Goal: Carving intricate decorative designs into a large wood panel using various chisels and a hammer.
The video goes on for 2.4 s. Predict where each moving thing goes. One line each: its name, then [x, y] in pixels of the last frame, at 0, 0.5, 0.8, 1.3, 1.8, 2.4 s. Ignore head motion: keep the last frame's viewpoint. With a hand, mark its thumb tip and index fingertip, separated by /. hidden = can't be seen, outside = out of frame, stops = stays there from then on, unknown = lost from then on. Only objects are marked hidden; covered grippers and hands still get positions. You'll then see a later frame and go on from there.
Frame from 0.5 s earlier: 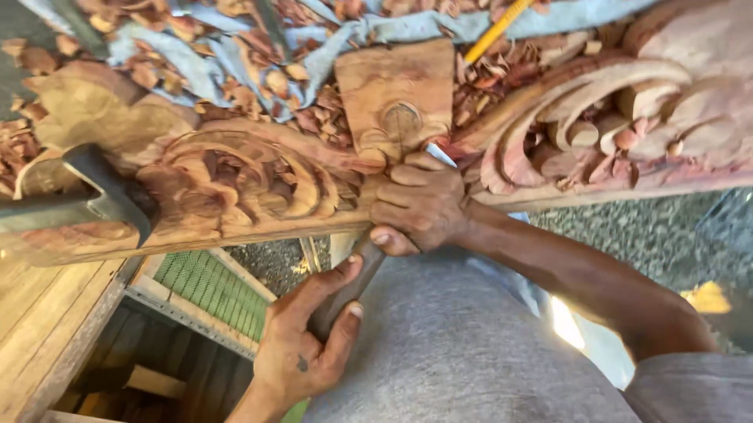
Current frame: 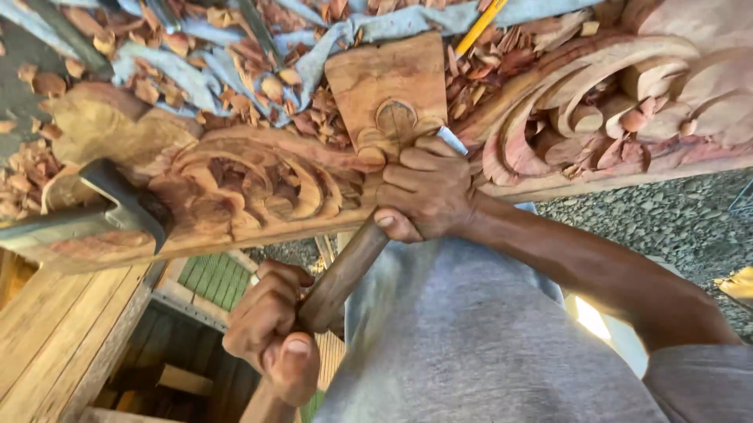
wooden-handled chisel: [372, 239] [399, 258] [398, 250] [383, 248] [365, 254] [464, 326]
left hand: [306, 336]/[296, 330] [391, 317]/[384, 277] [385, 310]/[382, 270] [367, 294]/[372, 248] [328, 301]/[343, 256] [407, 254]/[413, 225]
right hand: [379, 213]/[387, 198] [389, 276]/[410, 231] [385, 246]/[408, 226] [375, 228]/[402, 211] [363, 255]/[388, 225] [464, 346]/[476, 313]

